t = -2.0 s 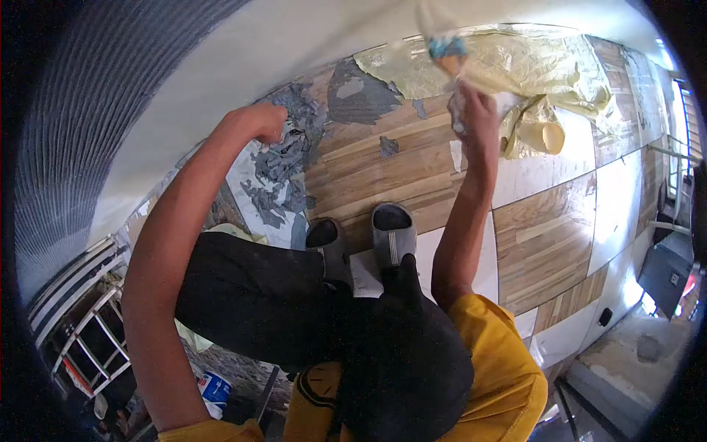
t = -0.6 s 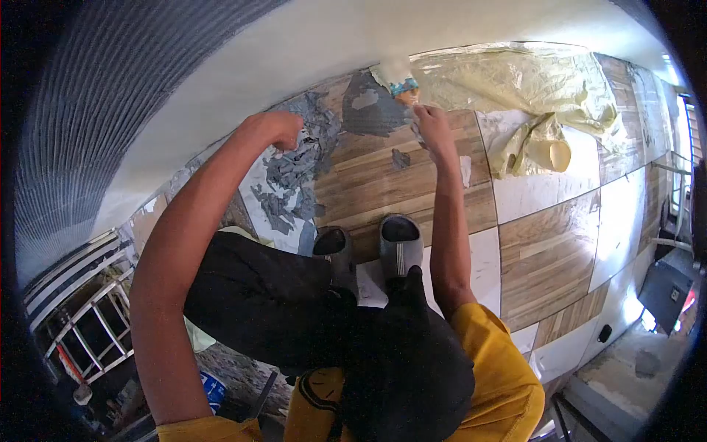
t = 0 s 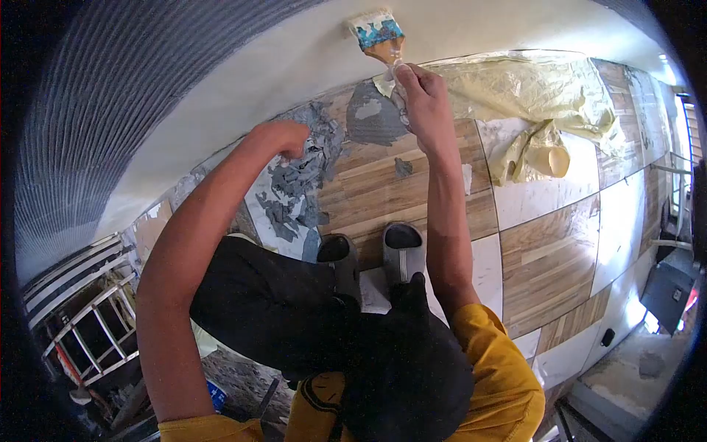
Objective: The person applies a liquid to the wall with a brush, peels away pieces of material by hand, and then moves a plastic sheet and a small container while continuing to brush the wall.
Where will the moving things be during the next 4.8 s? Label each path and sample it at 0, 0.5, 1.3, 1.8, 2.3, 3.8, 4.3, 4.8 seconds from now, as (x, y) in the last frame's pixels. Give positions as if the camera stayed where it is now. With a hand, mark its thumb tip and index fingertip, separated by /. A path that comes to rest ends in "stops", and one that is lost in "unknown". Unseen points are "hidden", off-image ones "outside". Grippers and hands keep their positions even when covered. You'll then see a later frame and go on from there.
paintbrush with wooden handle and blue band: (382, 42) (397, 89) (383, 86) (385, 101) (394, 102) (564, 189) stops
right hand: (402, 68)/(397, 86) (405, 128)/(412, 119) (397, 116)/(383, 126) (393, 117)/(392, 126) (406, 124)/(406, 128) (561, 209)/(565, 207) (565, 208)/(567, 206) (570, 209)/(568, 210)

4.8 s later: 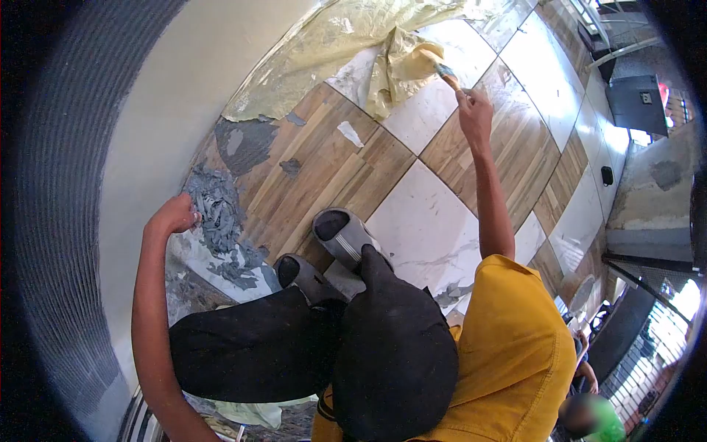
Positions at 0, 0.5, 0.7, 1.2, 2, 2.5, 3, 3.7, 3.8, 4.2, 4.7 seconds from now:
paintbrush with wooden handle and blue band: (447, 75) (453, 75) (451, 73) (450, 72) (451, 83) (449, 79) (219, 129) (171, 136) (171, 137) (174, 136) (194, 135)
left hand: (197, 220)/(187, 218) (197, 216)/(189, 215) (197, 218)/(188, 219) (197, 216)/(188, 215) (198, 216)/(188, 212) (193, 222)/(187, 220) (189, 257)/(182, 260) (178, 280)/(174, 282) (176, 280)/(172, 276) stops
right hand: (461, 91)/(463, 92) (474, 87)/(465, 95) (472, 85)/(464, 94) (470, 80)/(465, 91) (469, 103)/(457, 107) (449, 109)/(441, 100) (229, 154)/(228, 146) (192, 157)/(194, 142) (191, 158)/(192, 143) (195, 157)/(196, 143) (213, 162)/(217, 147)

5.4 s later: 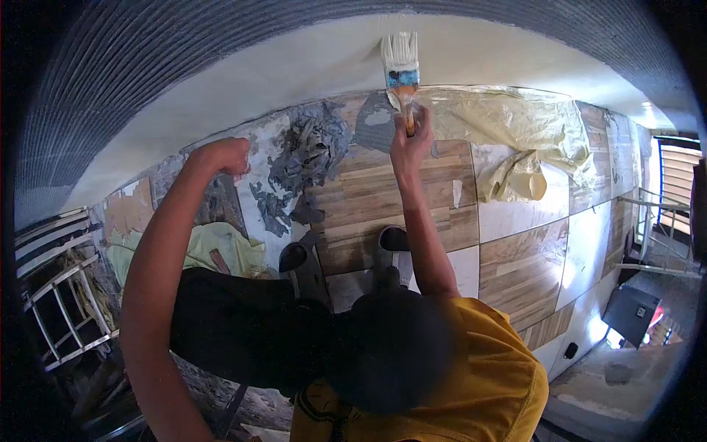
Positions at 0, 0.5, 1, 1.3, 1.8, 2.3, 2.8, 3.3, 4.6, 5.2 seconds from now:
paintbrush with wooden handle and blue band: (403, 81) (410, 78) (398, 97) (403, 98) (402, 124) (403, 122) (400, 121) (428, 121) (413, 96) (396, 80)
left hand: (244, 169)/(235, 168) (246, 169)/(235, 164) (245, 167)/(234, 165) (246, 170)/(236, 166) (249, 170)/(241, 160) (266, 159)/(261, 154) (284, 153)/(272, 147) (341, 143)/(330, 141) (354, 151)/(360, 144) (301, 142)/(298, 123)
right hand: (399, 115)/(413, 108) (404, 112)/(417, 105) (395, 127)/(407, 122) (400, 132)/(411, 123) (398, 155)/(409, 149) (405, 150)/(404, 144) (408, 143)/(401, 147) (432, 150)/(426, 147) (408, 131)/(419, 128) (395, 116)/(407, 111)

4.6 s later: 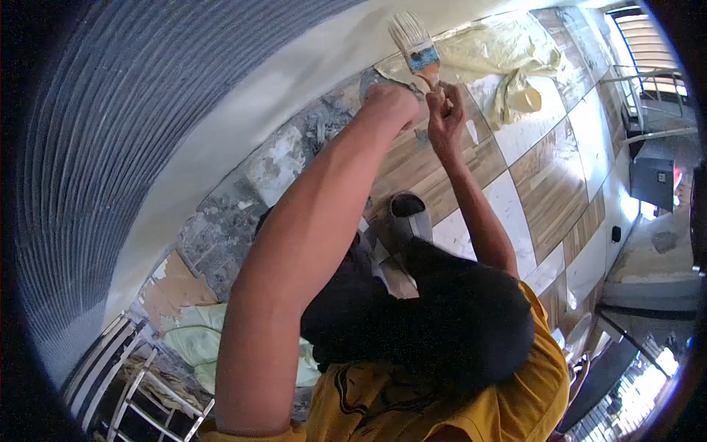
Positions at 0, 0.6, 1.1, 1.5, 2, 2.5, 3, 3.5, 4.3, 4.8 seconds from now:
paintbrush with wooden handle and blue band: (423, 62) (400, 53) (403, 61) (402, 53) (395, 65) (390, 66) (415, 68) (428, 77) (410, 62) (412, 63)
left hand: (392, 127)/(391, 121) (335, 140)/(322, 125) (341, 135)/(324, 129) (331, 138)/(323, 133) (304, 120)/(305, 121) (260, 164)/(253, 165) (284, 153)/(270, 146) stops
right hand: (432, 93)/(438, 87) (413, 84)/(420, 76) (417, 89)/(422, 82) (415, 84)/(423, 74) (406, 93)/(411, 83) (404, 93)/(407, 84) (424, 96)/(428, 88) (432, 100)/(430, 105) (422, 74)/(419, 87) (425, 77)/(420, 85)

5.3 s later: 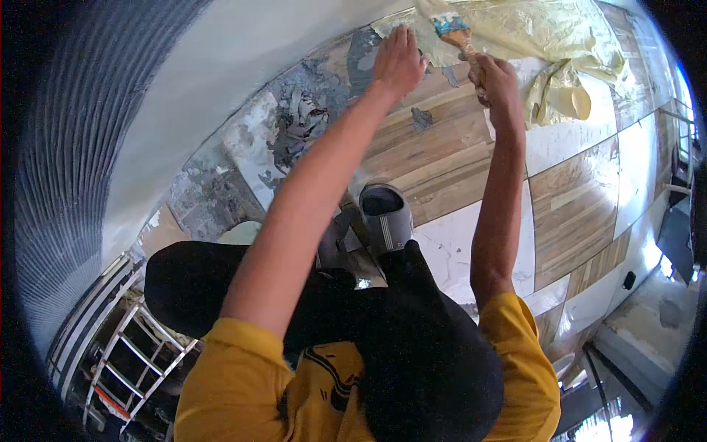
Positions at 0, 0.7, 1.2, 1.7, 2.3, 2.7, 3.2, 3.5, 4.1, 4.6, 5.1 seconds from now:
paintbrush with wooden handle and blue band: (452, 30) (434, 35) (408, 35) (400, 17) (387, 23) (413, 48) (399, 30) (391, 43) (596, 134) (589, 128) (591, 129)
left hand: (427, 59)/(412, 32) (407, 53)/(389, 29) (407, 58)/(391, 33) (409, 58)/(389, 32) (407, 62)/(387, 40) (409, 77)/(387, 50) (410, 121)/(394, 90) (419, 143)/(407, 112) (405, 147)/(409, 124) (238, 138)/(240, 119) (195, 171)/(190, 156)
right hand: (478, 55)/(466, 60) (460, 49)/(448, 56) (431, 45)/(436, 59) (428, 33)/(422, 49) (409, 35)/(416, 50) (431, 70)/(431, 85) (409, 56)/(411, 65) (406, 66)/(407, 71) (595, 160)/(603, 155) (587, 151)/(594, 145) (592, 150)/(597, 145)

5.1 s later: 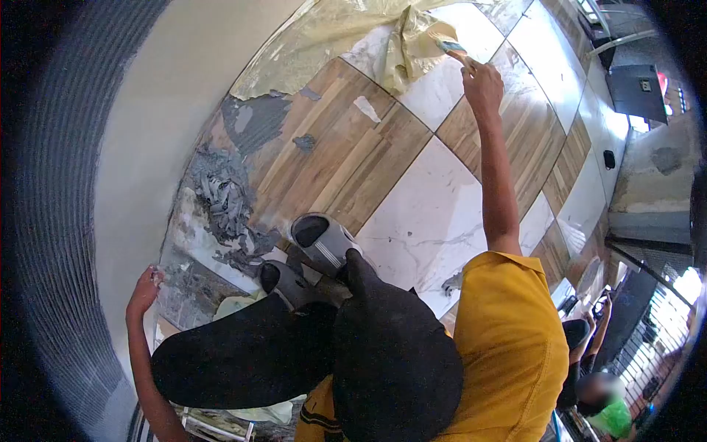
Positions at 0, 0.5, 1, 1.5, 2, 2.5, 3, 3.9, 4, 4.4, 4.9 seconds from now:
paintbrush with wooden handle and blue band: (455, 51) (464, 57) (396, 75) (254, 106) (247, 103) (217, 93) (250, 108) (254, 101) (245, 102) (248, 102) (226, 106)
left hand: (159, 275)/(152, 265) (159, 267)/(156, 260) stops
right hand: (467, 68)/(472, 61) (476, 81)/(473, 83) (419, 104)/(409, 106) (276, 119)/(279, 123) (264, 114)/(269, 118) (243, 102)/(244, 108) (277, 120)/(279, 126) (276, 108)/(278, 117) (264, 110)/(272, 117) (270, 116)/(273, 123) (256, 118)/(261, 131)

